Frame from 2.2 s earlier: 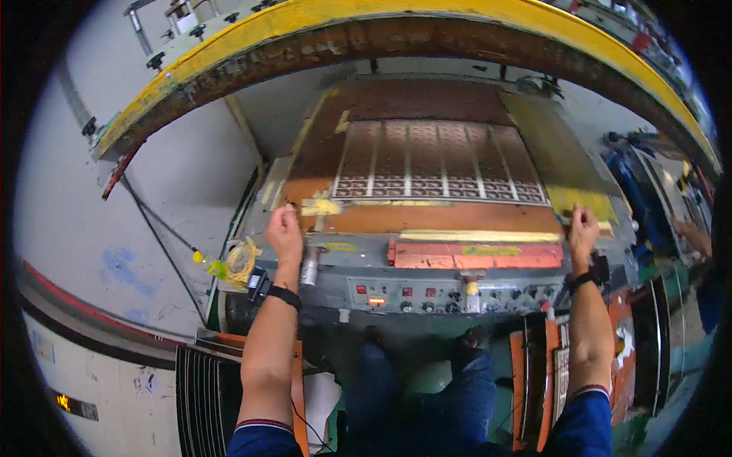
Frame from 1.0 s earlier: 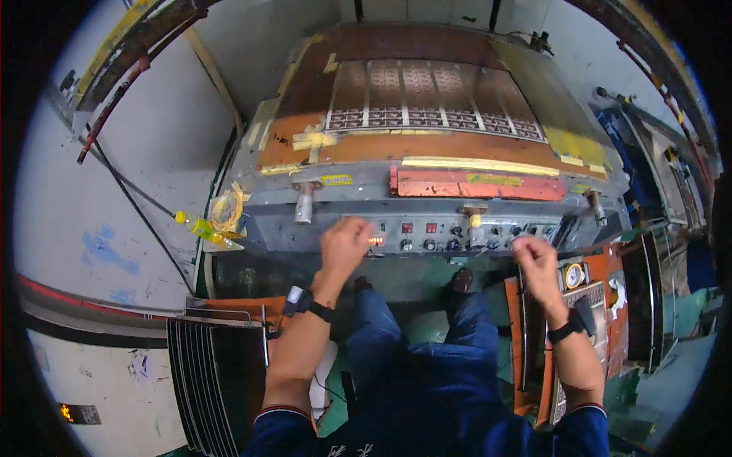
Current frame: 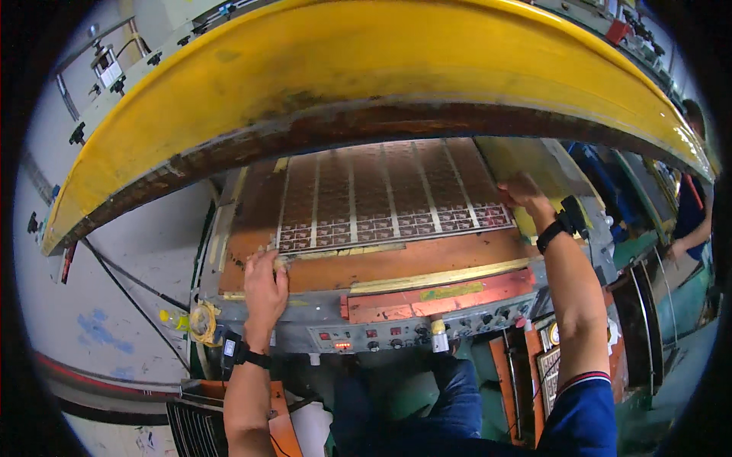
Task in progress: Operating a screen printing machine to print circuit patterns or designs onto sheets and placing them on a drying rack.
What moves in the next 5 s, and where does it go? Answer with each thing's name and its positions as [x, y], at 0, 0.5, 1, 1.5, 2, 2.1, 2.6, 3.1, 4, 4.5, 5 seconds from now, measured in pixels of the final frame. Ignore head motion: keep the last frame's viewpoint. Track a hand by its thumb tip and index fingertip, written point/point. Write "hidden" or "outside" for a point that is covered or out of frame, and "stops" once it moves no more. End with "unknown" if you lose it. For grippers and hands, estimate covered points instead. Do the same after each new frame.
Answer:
left hand: [280, 270]/[275, 253] [286, 270]/[278, 254] [286, 269]/[277, 253] [286, 269]/[277, 253] [287, 270]/[278, 253] [287, 270]/[277, 253] [155, 268]/[155, 253] [48, 234]/[60, 218] [207, 268]/[208, 280] [202, 270]/[203, 281] [196, 270]/[199, 278]
right hand: [499, 183]/[505, 195] [506, 182]/[507, 188] [514, 169]/[512, 174] [513, 171]/[511, 175] [517, 186]/[516, 182] [521, 185]/[520, 179] unknown

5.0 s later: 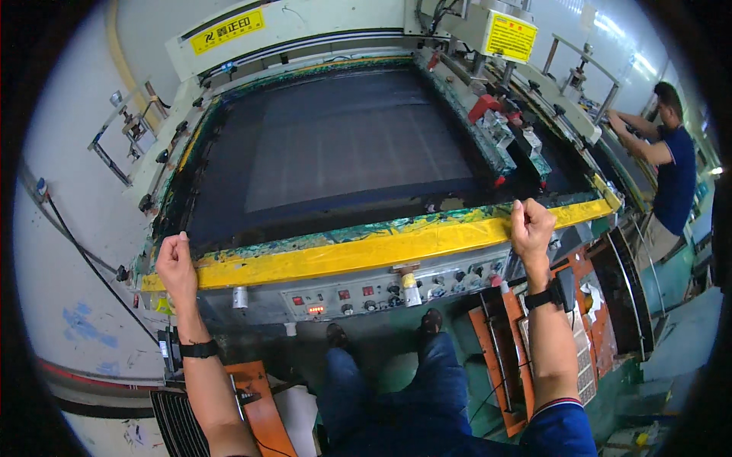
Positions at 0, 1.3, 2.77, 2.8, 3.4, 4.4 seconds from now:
right hand: [518, 202]/[524, 218] [519, 204]/[525, 220] [522, 203]/[528, 220] [521, 204]/[528, 220] [501, 243]/[502, 231] [496, 243]/[500, 229]

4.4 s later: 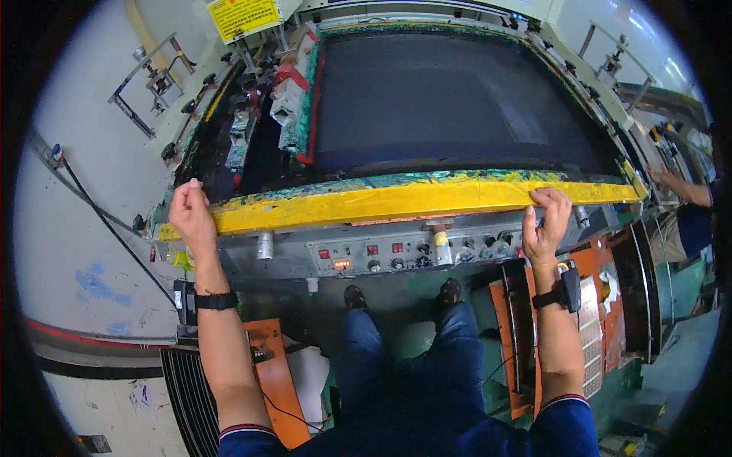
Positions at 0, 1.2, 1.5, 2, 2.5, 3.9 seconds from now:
right hand: [531, 209]/[536, 195] [532, 211]/[538, 193] [599, 221]/[564, 180] [548, 188]/[546, 189] [543, 190]/[543, 192] [535, 198]/[538, 198]

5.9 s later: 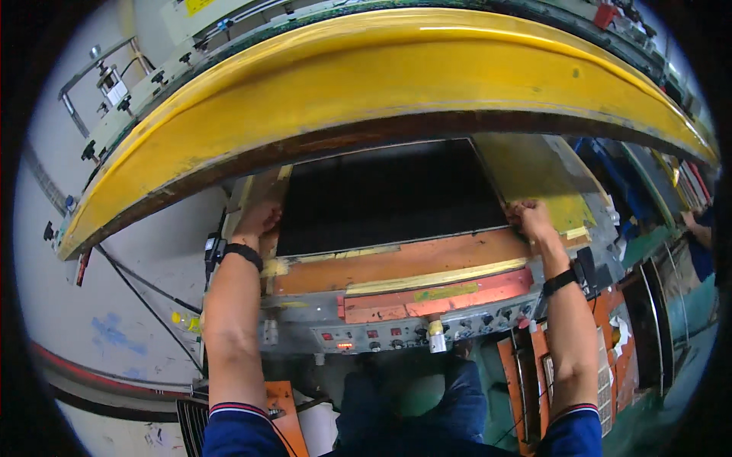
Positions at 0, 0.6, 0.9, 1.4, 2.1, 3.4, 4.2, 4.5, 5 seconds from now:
copper circuit-pattern sheet: [387, 194] [377, 196] [367, 200] [342, 311] [380, 348] [384, 189] stops
left hand: [276, 202]/[277, 205] [265, 197]/[267, 191] [249, 211]/[251, 203] [225, 304]/[232, 289] [210, 325]/[205, 298] [271, 217]/[269, 199] [285, 227]/[282, 200] stops
right hand: [514, 205]/[511, 212] [511, 182]/[508, 172] [509, 153]/[488, 148] [594, 249]/[554, 226] [591, 330]/[591, 284] [543, 176]/[539, 171] [515, 171]/[512, 169] stops

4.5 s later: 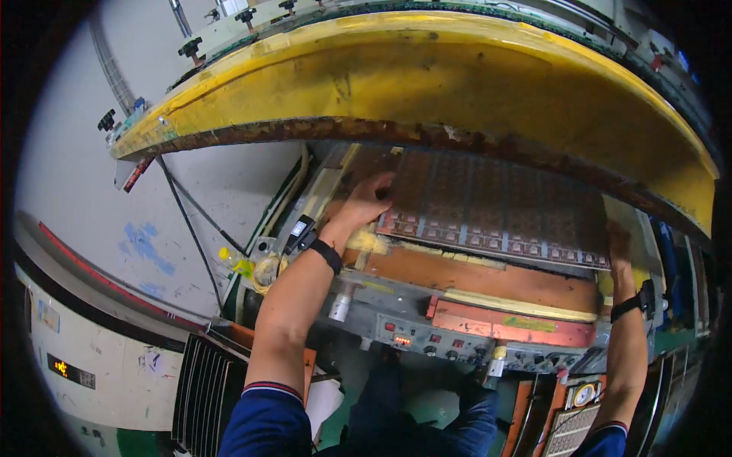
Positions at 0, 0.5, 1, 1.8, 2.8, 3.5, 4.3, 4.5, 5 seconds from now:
copper circuit-pattern sheet: [499, 203] [500, 205] [501, 205] [499, 207] [490, 248] [490, 248] hidden hidden hidden
left hand: [389, 203]/[391, 176] [391, 206]/[393, 176] [380, 218]/[381, 192] [384, 233]/[383, 210] [365, 371]/[369, 361] [356, 364]/[360, 360] [292, 208]/[309, 215] [291, 206]/[307, 213] [282, 194]/[298, 197]
right hand: [607, 226]/[603, 223] [606, 228]/[604, 226] [608, 228]/[606, 223] [602, 227]/[598, 224] [577, 401]/[579, 392] [563, 418]/[565, 408] [610, 317]/[608, 332] [610, 318]/[607, 334] [596, 429]/[591, 434]

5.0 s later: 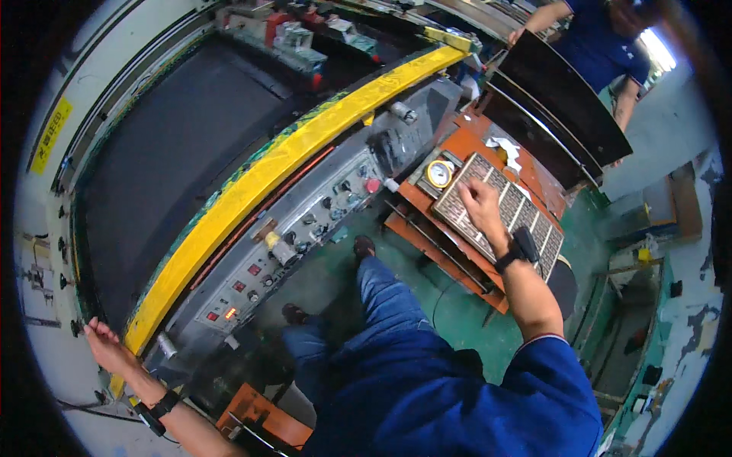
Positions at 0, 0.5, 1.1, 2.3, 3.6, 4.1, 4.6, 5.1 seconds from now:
copper circuit-pattern sheet: [503, 215] [503, 215] [503, 215] [503, 215] [503, 215] [500, 223] [502, 234] [502, 230]
left hand: [86, 326]/[93, 317] [92, 350]/[99, 336] [201, 316]/[214, 315] [217, 312]/[230, 314] [246, 302]/[255, 306] [258, 300]/[266, 304] [267, 300]/[274, 303] [289, 302]/[295, 303]
right hand: [460, 187]/[466, 194] [524, 279]/[529, 286] [528, 296]/[528, 300] [533, 300]/[533, 305] [530, 302]/[530, 304] [534, 299]/[535, 300] [535, 314]/[534, 317] [530, 311]/[534, 318]

